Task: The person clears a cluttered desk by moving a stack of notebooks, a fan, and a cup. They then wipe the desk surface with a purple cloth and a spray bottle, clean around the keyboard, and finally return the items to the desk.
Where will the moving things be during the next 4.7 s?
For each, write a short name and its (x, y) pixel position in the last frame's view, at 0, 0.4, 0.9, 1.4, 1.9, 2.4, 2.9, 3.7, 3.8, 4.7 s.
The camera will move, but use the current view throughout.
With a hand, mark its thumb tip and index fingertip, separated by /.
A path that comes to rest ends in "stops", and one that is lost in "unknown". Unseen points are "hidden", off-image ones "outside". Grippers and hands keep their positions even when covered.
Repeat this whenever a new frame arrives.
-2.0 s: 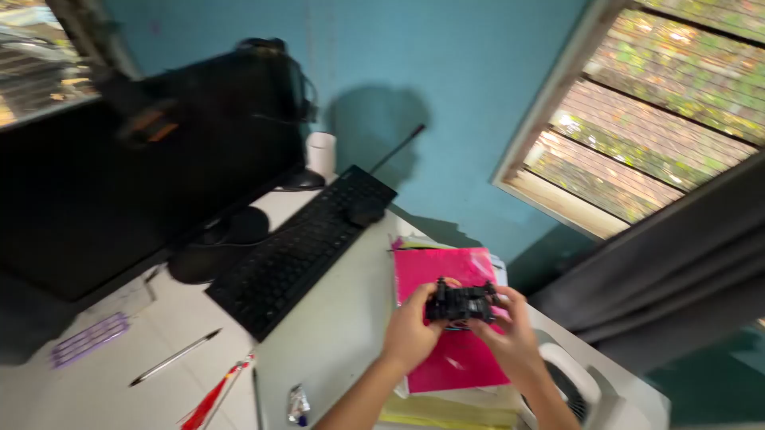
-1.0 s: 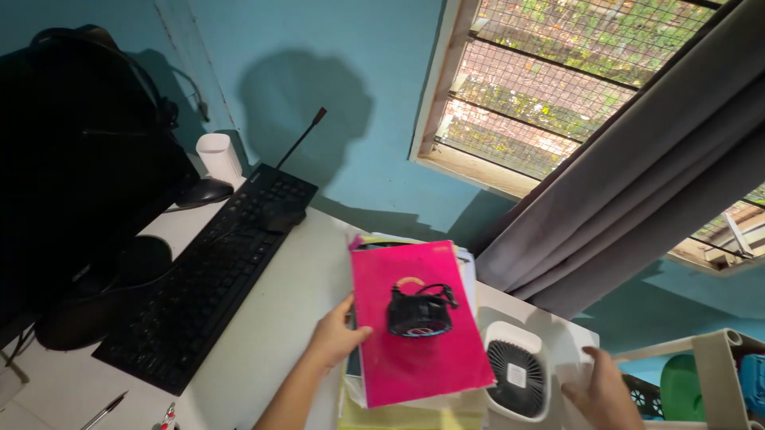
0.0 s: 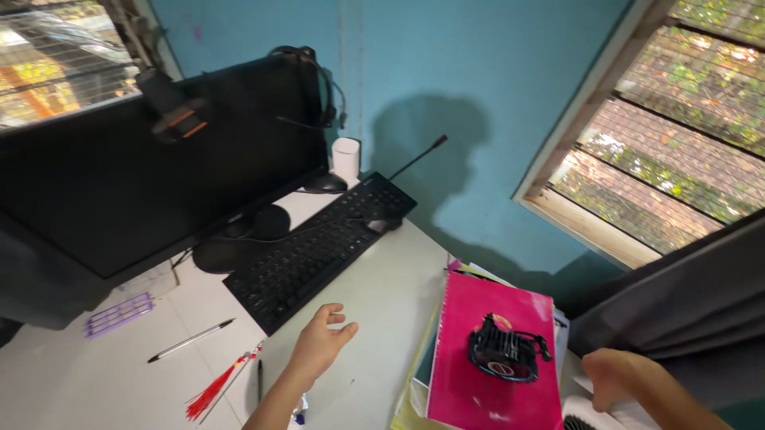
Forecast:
purple plastic grid piece: (118, 314) (118, 314) (122, 307) (93, 334) (141, 340) (184, 417) (314, 394) (422, 421) (444, 419) outside
white pen with black cap: (191, 340) (191, 340) (191, 340) (182, 354) (201, 329) (233, 321) (326, 354) (494, 413) (500, 410) outside
scribbled white paper: (146, 284) (146, 284) (146, 284) (146, 284) (142, 307) (179, 348) (334, 307) (439, 358) (448, 355) (434, 356)
left hand: (356, 326)/(340, 309) (250, 317)/(249, 312) (119, 309)/(105, 305) (150, 291)/(96, 305) (139, 322)/(110, 324) (199, 367)/(210, 351) (332, 346)/(327, 319) (423, 364)/(410, 363) (444, 356)/(435, 355) (581, 369)/(573, 354)
right hand: (601, 405)/(596, 387) (475, 294)/(482, 287) (273, 292)/(282, 281) (183, 345)/(185, 331) (197, 327)/(206, 325) (193, 328)/(217, 328) (350, 318)/(361, 311) (483, 417)/(485, 410) (480, 412)/(483, 390) outside

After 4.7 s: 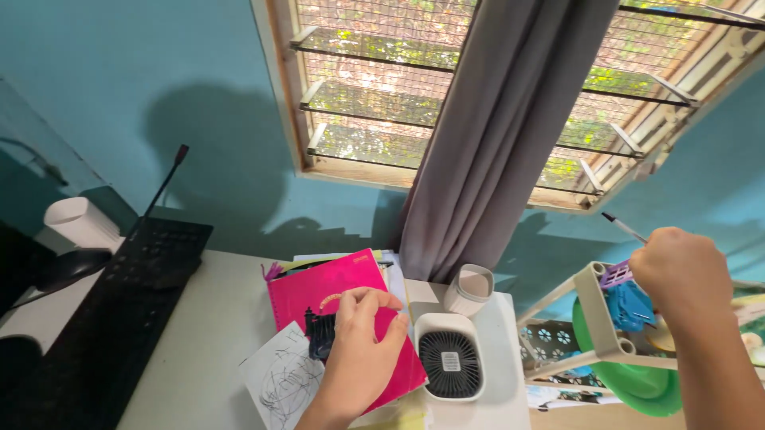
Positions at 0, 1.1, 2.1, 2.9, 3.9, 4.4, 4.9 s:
purple plastic grid piece: (617, 275) (632, 268) stops
white pen with black cap: (626, 229) (484, 282) hidden hidden hidden hidden hidden
black pen: outside outside outside outside (372, 284) (503, 268) hidden
hair stick with red tassel: outside outside outside outside (244, 336) (368, 287) (362, 285)
left hand: (404, 316)/(396, 304) (378, 331)/(375, 323) (288, 365)/(290, 363) outside (265, 367)/(271, 363) (372, 305)/(372, 302) (367, 301)/(367, 301)
right hand: (646, 255)/(659, 267) (520, 287)/(500, 280) (338, 304)/(333, 295) outside (352, 299)/(360, 287) (498, 272)/(507, 265) (468, 296)/(489, 259)

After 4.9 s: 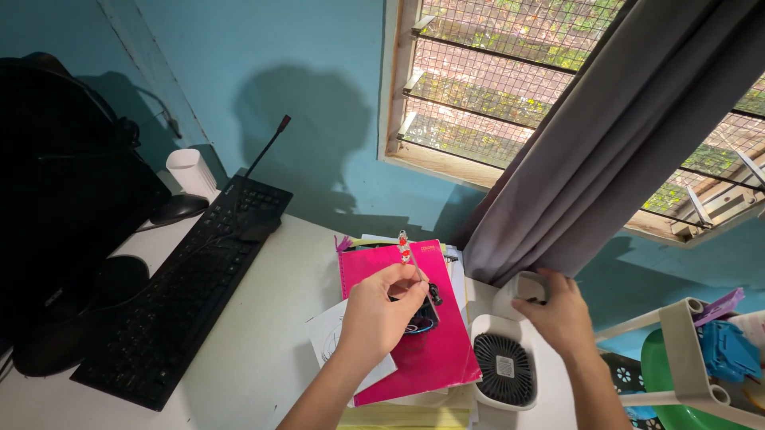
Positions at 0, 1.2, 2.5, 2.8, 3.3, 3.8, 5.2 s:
hair stick with red tassel: (417, 270) (13, 305) (357, 344) (545, 385) (645, 396) (609, 386) (518, 304)
white plastic cup: (191, 174) (184, 173) (467, 320) (610, 424) (601, 386) (595, 364) hidden
left hand: (423, 286)/(422, 286) (100, 318)/(102, 317) (379, 344)/(380, 337) (518, 379)/(514, 369) (594, 391)/(588, 384) (567, 385)/(563, 379) (442, 367)/(438, 350)
right hand: (517, 302)/(544, 268) (197, 198)/(197, 187) (501, 363)/(508, 360) outside (680, 421)/(678, 413) (612, 386)/(614, 369) (505, 268)/(509, 252)

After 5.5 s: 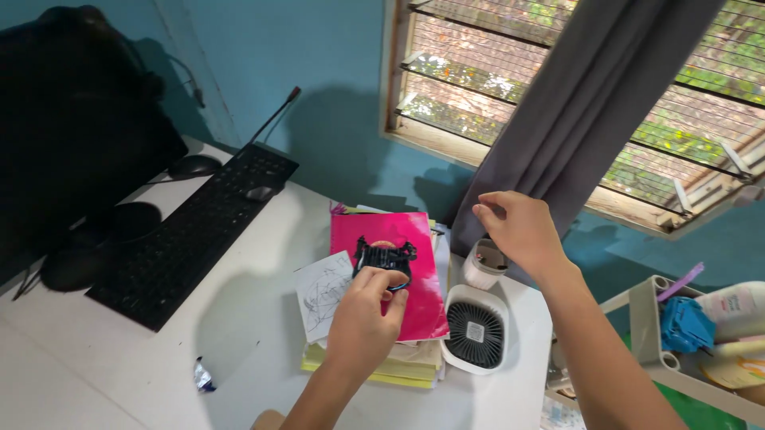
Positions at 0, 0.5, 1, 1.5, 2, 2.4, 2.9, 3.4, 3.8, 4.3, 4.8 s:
yellow and red hair clips: hidden outside outside outside outside (69, 397) (298, 319) (441, 314) (523, 330) (596, 368) (629, 330)
small white card with pink print: hidden hidden outside outside outside (134, 338) (377, 293) hidden hidden hidden hidden
left hand: (406, 293)/(405, 283) (306, 297)/(306, 291) (110, 407)/(105, 395) outside outside (170, 322)/(201, 316) (321, 293)/(336, 298) (422, 291)/(437, 300) (498, 330)/(503, 330) (566, 348)/(581, 357) (543, 322)/(553, 333)
right hand: (477, 208)/(482, 198) (361, 251)/(361, 242) (235, 322)/(231, 315) (172, 362)/(169, 358) (174, 371)/(174, 367) (202, 330)/(196, 307) (398, 277)/(388, 274) (430, 355)/(435, 323) (515, 351)/(523, 325) (578, 378)/(566, 372) (620, 327)/(629, 335)

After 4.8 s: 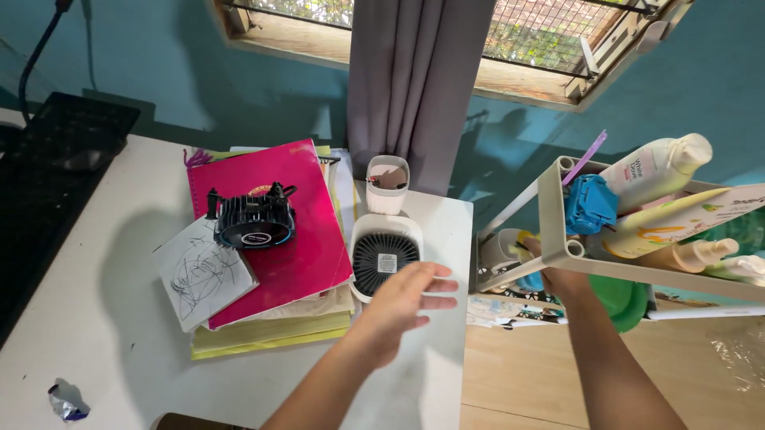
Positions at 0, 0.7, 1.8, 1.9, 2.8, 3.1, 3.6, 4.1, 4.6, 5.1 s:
small white card with pink print: hidden hidden (228, 340) (184, 354) outside outside hidden hidden hidden hidden
crumpled foil wrapper: (68, 400) (68, 400) (68, 400) (93, 404) hidden hidden hidden hidden hidden hidden
left hand: (431, 269)/(446, 275) (382, 256)/(402, 268) (96, 424)/(82, 395) (97, 420)/(92, 393) (197, 369)/(182, 331) (176, 419)/(182, 394) outside unknown
right hand: (523, 236)/(532, 241) (520, 215)/(530, 215) (251, 324)/(274, 335) (215, 334)/(236, 342) (160, 281)/(180, 307) (162, 339)/(185, 370) outside unknown

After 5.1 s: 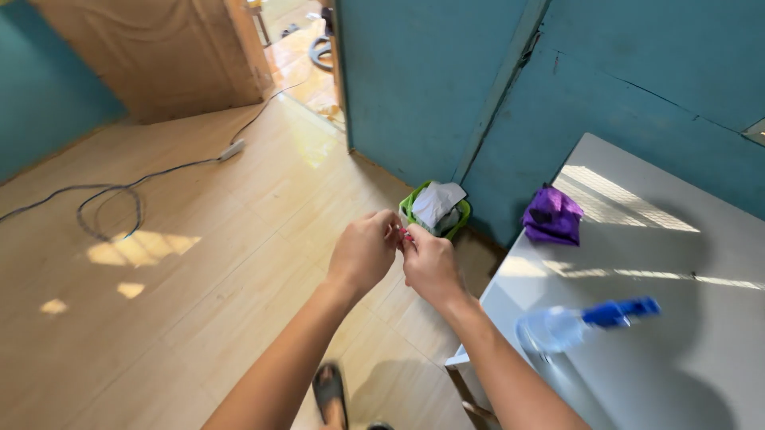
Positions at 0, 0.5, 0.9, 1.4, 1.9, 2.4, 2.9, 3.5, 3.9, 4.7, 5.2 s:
small white card with pink print: (404, 235) (414, 192) (434, 221) hidden hidden hidden hidden hidden hidden hidden hidden
left hand: (394, 232)/(396, 227) (390, 166)/(394, 153) (373, 157)/(376, 152) (392, 152)/(394, 151) (419, 141)/(421, 148) (474, 173)/(477, 184) (612, 253)/(612, 261) outside outside outside outside
right hand: (404, 238)/(401, 247) (412, 194)/(411, 199) (432, 220)/(435, 227) (435, 219)/(430, 224) (449, 165)/(441, 168) (549, 202)/(560, 206) (672, 357)/(673, 379) outside outside outside outside

